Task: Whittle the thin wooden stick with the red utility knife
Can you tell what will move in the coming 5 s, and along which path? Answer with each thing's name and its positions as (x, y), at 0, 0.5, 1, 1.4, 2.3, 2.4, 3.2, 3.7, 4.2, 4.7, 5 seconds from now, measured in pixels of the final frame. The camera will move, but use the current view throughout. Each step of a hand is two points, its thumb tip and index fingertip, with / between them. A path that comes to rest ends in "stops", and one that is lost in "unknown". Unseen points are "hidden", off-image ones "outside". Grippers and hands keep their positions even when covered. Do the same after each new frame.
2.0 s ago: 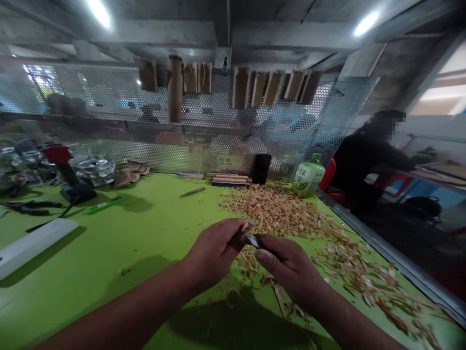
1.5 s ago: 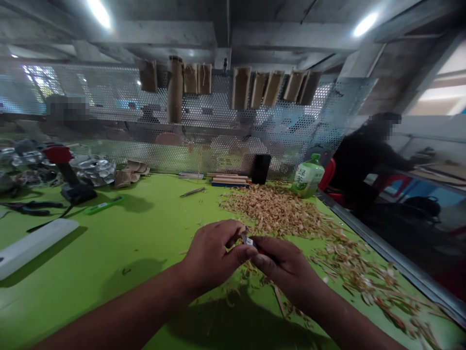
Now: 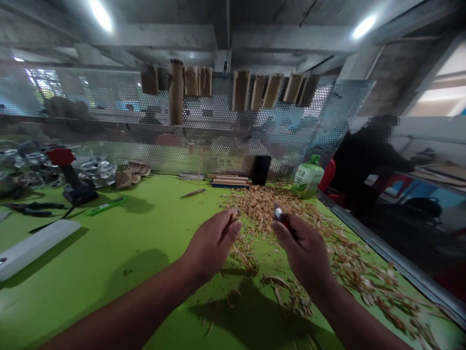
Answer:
red utility knife: (280, 217) (254, 242) (256, 240) (256, 240) (256, 240) (256, 241) (258, 241) (266, 228) (257, 241) (256, 241) (254, 245)
thin wooden stick: (232, 218) (234, 219) (241, 226) (243, 227) (243, 229) (244, 230) (246, 232) (237, 217) (245, 225) (245, 226) (243, 231)
left hand: (240, 224)/(239, 223) (241, 223)/(243, 223) (247, 230)/(248, 239) (248, 232)/(251, 236) (249, 238)/(251, 239) (254, 246)/(250, 235) (252, 239)/(247, 243) (242, 223)/(243, 214) (248, 230)/(253, 218) (249, 232)/(254, 220) (255, 248)/(245, 241)
right hand: (273, 223)/(276, 234) (249, 249)/(256, 257) (253, 246)/(260, 257) (252, 246)/(264, 260) (252, 247)/(263, 260) (251, 247)/(263, 260) (248, 247)/(262, 258) (260, 236)/(265, 246) (251, 248)/(262, 260) (252, 249)/(262, 261) (250, 252)/(260, 264)

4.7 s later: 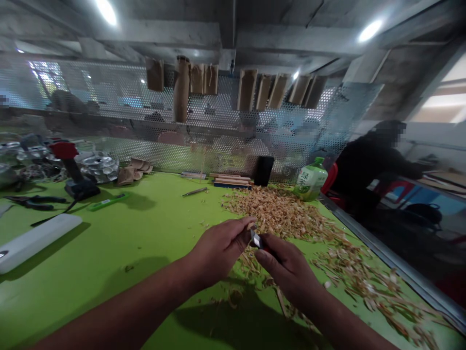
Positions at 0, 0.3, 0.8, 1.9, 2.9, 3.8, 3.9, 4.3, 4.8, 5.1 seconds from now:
red utility knife: (259, 242) (258, 245) (261, 245) (262, 249) (262, 249) (263, 250) (263, 250) (263, 246) (273, 233) (266, 234)
left hand: (253, 232)/(258, 221) (260, 248)/(249, 241) (262, 247)/(242, 248) (259, 243)/(249, 233) (261, 247)/(245, 241) (263, 248)/(243, 246) (262, 247)/(243, 246) (262, 249)/(241, 248) (255, 237)/(235, 246) (248, 228)/(245, 228)
right hand: (255, 249)/(265, 262) (254, 252)/(263, 265) (252, 253)/(265, 263) (255, 257)/(264, 267) (255, 257)/(266, 269) (255, 257)/(267, 271) (254, 257)/(267, 271) (253, 253)/(261, 260) (264, 239)/(274, 250) (262, 241)/(265, 248)

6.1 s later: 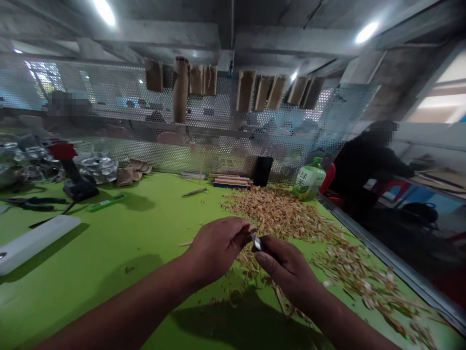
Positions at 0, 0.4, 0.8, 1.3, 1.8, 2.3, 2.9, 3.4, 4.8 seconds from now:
red utility knife: (259, 245) (259, 246) (259, 247) (258, 248) (260, 245) (266, 236) (258, 245) stops
thin wooden stick: (250, 230) (250, 230) (250, 230) (242, 238) (242, 237) (239, 232) (244, 227) (248, 229) (242, 239)
left hand: (252, 232)/(249, 237) (252, 232)/(249, 238) (251, 233)/(249, 238) (261, 246)/(244, 238) (257, 242)/(241, 243) (249, 231)/(234, 241) (246, 231)/(249, 234) (248, 233)/(253, 232) (257, 243)/(239, 245)
right hand: (256, 252)/(268, 266) (255, 252)/(269, 266) (256, 251)/(268, 265) (251, 256)/(263, 267) (250, 251)/(265, 265) (258, 241)/(271, 254) (252, 252)/(264, 262) (254, 252)/(267, 263) (250, 251)/(265, 263)

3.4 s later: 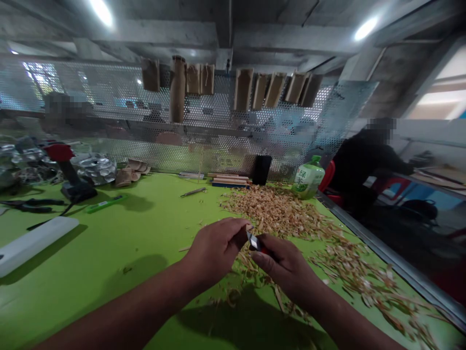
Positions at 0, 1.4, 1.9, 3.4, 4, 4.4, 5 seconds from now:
red utility knife: (257, 244) (257, 243) (271, 229) (258, 243) (258, 243) (258, 243) (258, 235)
thin wooden stick: (246, 228) (239, 238) (233, 226) (243, 226) (236, 240) (238, 234) (242, 225)
left hand: (246, 232)/(251, 231) (255, 242)/(237, 245) (245, 229)/(238, 223) (251, 235)/(248, 238) (256, 241)/(235, 244) (253, 239)/(233, 245) (247, 228)/(242, 236)
right hand: (251, 251)/(265, 262) (248, 250)/(263, 262) (260, 236)/(269, 245) (251, 250)/(256, 259) (249, 251)/(258, 259) (248, 247)/(262, 258) (254, 241)/(262, 251)

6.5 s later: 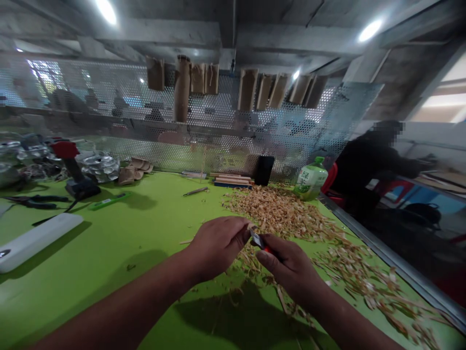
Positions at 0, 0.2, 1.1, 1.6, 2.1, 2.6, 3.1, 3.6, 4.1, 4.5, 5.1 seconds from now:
red utility knife: (261, 243) (261, 243) (262, 243) (261, 240) (273, 226) (273, 232) (265, 233) (271, 215) (261, 224) (261, 227) (260, 230)
thin wooden stick: (248, 227) (247, 227) (243, 236) (243, 233) (242, 220) (231, 216) (226, 211) (216, 244) (236, 216) (240, 217) (243, 216)
left hand: (252, 231)/(245, 239) (258, 243)/(246, 242) (258, 240)/(241, 244) (255, 235)/(239, 245) (249, 225)/(246, 227) (239, 220)/(237, 220) (240, 214)/(238, 216) (236, 204)/(244, 205) (246, 216)/(250, 217) (251, 221)/(255, 222) (251, 223)/(251, 224)
right hand: (256, 250)/(264, 262) (254, 251)/(265, 262) (253, 251)/(261, 259) (251, 247)/(266, 259) (265, 229)/(269, 233) (269, 224)/(265, 229) (260, 223)/(258, 234) (266, 205)/(262, 216) (255, 231)/(260, 237) (256, 236)/(259, 241) (255, 237)/(256, 238)

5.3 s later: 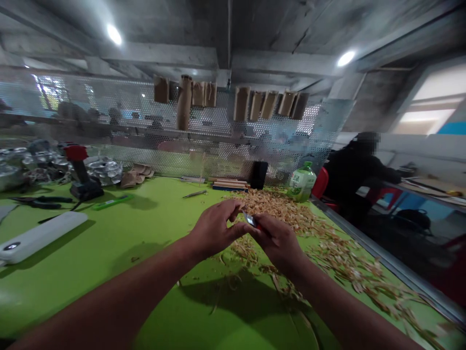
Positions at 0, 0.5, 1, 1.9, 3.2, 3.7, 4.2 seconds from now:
left hand: (252, 223)/(240, 218) (250, 220)/(238, 219) (250, 218)/(235, 223) (245, 211)/(242, 221) (246, 212)/(245, 221) (246, 216)/(246, 219) (251, 221)/(238, 224)

